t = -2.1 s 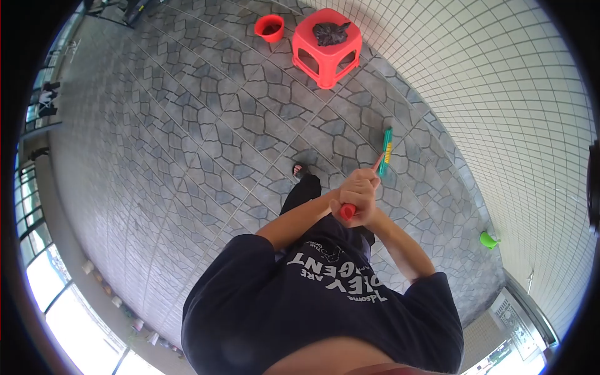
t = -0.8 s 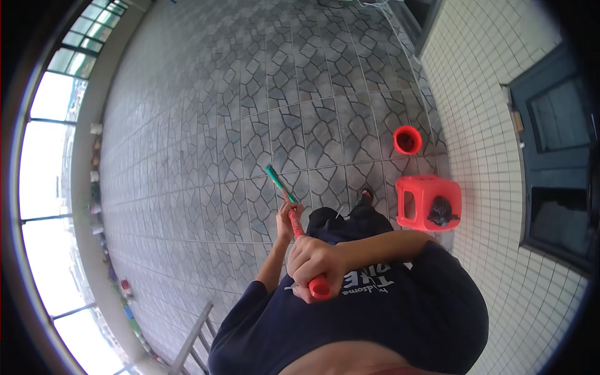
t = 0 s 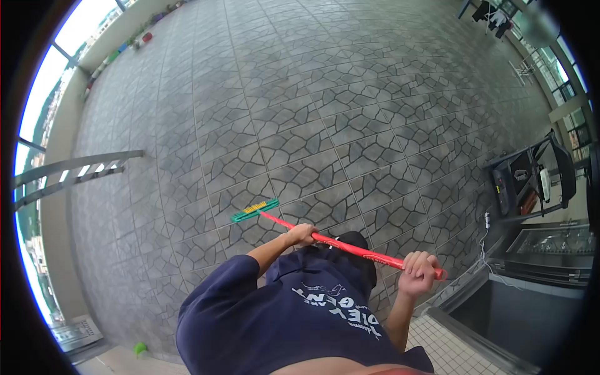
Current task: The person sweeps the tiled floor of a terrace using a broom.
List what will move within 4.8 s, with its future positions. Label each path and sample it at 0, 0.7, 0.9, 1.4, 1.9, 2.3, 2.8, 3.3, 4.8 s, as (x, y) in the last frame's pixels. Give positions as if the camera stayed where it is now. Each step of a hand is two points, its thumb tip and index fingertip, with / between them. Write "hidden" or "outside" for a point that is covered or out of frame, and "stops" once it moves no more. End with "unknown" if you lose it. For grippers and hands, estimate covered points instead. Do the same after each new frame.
red-handled broom with green and yellow head: (321, 238) (350, 77) (343, 58) (324, 22) outside outside outside outside outside
left hand: (318, 241)/(312, 238) (343, 117)/(340, 120) (341, 90)/(338, 95) (329, 35)/(327, 38) (328, 13)/(328, 18) (305, 1)/(305, 6) outside outside outside
right hand: (425, 263)/(423, 275) (377, 18)/(379, 21) (359, 6)/(354, 5) outside outside outside outside outside outside

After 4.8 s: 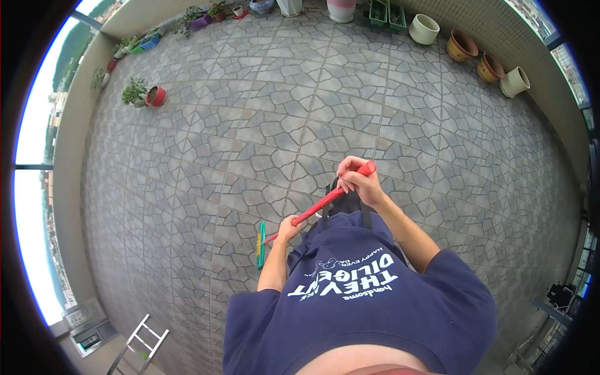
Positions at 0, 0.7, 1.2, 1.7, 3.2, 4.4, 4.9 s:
red-handled broom with green and yellow head: (302, 217) (227, 49) (197, 6) outside (221, 8) (213, 31) (211, 13)
left hand: (301, 223)/(298, 218) (231, 88)/(231, 84) (206, 29)/(206, 30) (232, 0)/(231, 2) (226, 31)/(227, 29) (225, 49)/(226, 45) (218, 35)/(221, 31)
right hand: (343, 176)/(341, 175) outside outside outside outside (183, 15)/(178, 18) outside

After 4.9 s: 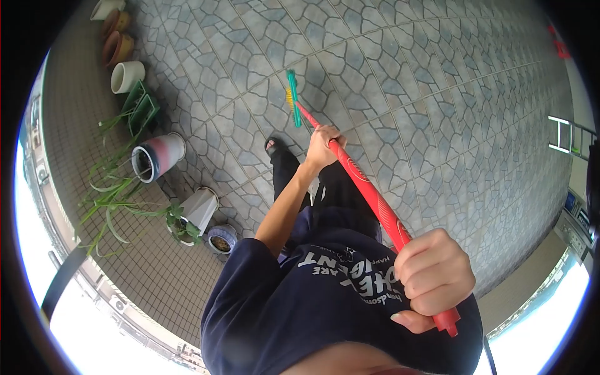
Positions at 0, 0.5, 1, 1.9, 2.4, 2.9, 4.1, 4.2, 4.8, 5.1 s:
red-handled broom with green and yellow head: (336, 147) (159, 98) (186, 65) (213, 51) (274, 99) (301, 185) (318, 209) (313, 205) (250, 165) (217, 153)
left hand: (342, 142)/(333, 143) (180, 100)/(175, 101) (226, 76)/(219, 77) (242, 62)/(235, 60) (299, 111)/(291, 109) (295, 152)/(289, 153) (304, 167)/(297, 165) (299, 164)/(292, 163) (258, 142)/(250, 145) (233, 133)/(228, 138)
right hand: (397, 308)/(428, 296) (146, 140)/(155, 135) (125, 113)/(127, 106) (176, 116)/(185, 115) (228, 171)/(236, 179) (316, 294)/(333, 290) (351, 306)/(361, 297) (343, 310)/(354, 299) (236, 261)/(263, 260) (182, 236)/(213, 231)

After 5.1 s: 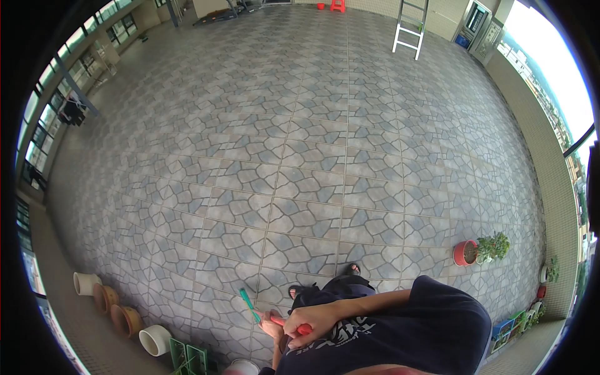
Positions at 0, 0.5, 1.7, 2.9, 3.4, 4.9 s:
red-handled broom with green and yellow head: (277, 320) (251, 310) (247, 265) (292, 151) (275, 98) (305, 38)
left hand: (276, 312)/(276, 317) (265, 305)/(263, 307) (260, 273)/(260, 277) (295, 171)/(294, 174) (281, 123)/(282, 127) (308, 58)/(309, 58)
right hand: (293, 346)/(306, 335) (261, 313)/(268, 305) (256, 247)/(261, 237) (311, 123)/(315, 119) (291, 60)/(292, 54) (319, 13)/(319, 10)

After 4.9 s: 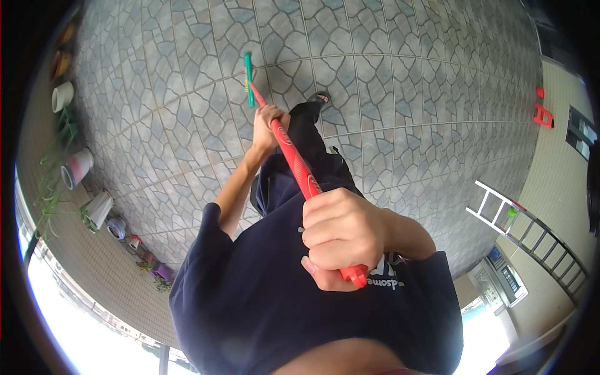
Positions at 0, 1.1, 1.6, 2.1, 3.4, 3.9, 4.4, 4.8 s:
red-handled broom with green and yellow head: (277, 129) (414, 160) (370, 177) (403, 195) (430, 172) (484, 188) (466, 187) (487, 204)
left hand: (287, 118)/(280, 122) (389, 139)/(386, 146) (355, 159)/(350, 161) (381, 167)/(378, 170) (408, 157)/(402, 159) (460, 172)/(458, 175) (450, 163)/(448, 169) (469, 179)/(466, 187)
right hand: (314, 253)/(347, 251) (460, 221)/(469, 217) (420, 226)/(428, 223) (443, 269)/(454, 267) (463, 215)/(467, 214) (510, 232)/(513, 228) (485, 230)/(490, 228) (506, 244)/(512, 241)

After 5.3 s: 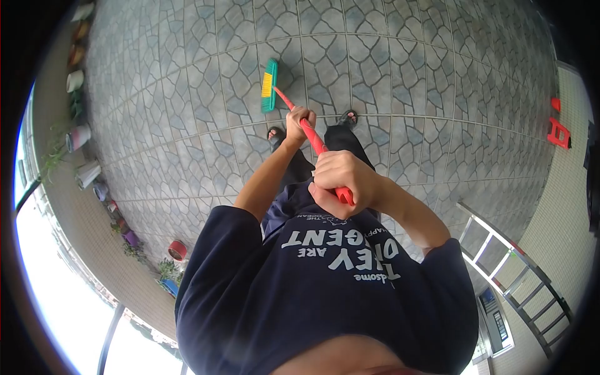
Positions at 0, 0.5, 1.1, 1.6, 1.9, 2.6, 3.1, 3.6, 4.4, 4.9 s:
red-handled broom with green and yellow head: (307, 127) (356, 152) (398, 112) (486, 131) (412, 145) (509, 152) (526, 142) (524, 151) (530, 155) (549, 149)
left hand: (311, 114)/(306, 120) (348, 125)/(340, 135) (384, 103)/(380, 105) (455, 124)/(451, 124) (390, 130)/(387, 136) (481, 134)/(479, 138) (504, 129)/(503, 133) (497, 134)/(495, 136) (505, 143)/(503, 144) (532, 135)/(531, 138)
right hand: (318, 196)/(328, 198) (359, 277)/(382, 275) (436, 175)/(446, 178) (534, 199)/(542, 197) (462, 195)/(469, 192) (539, 211)/(546, 211) (550, 180)/(554, 181) (553, 194)/(556, 193) (555, 197)/(557, 198) (564, 185)/(566, 185)

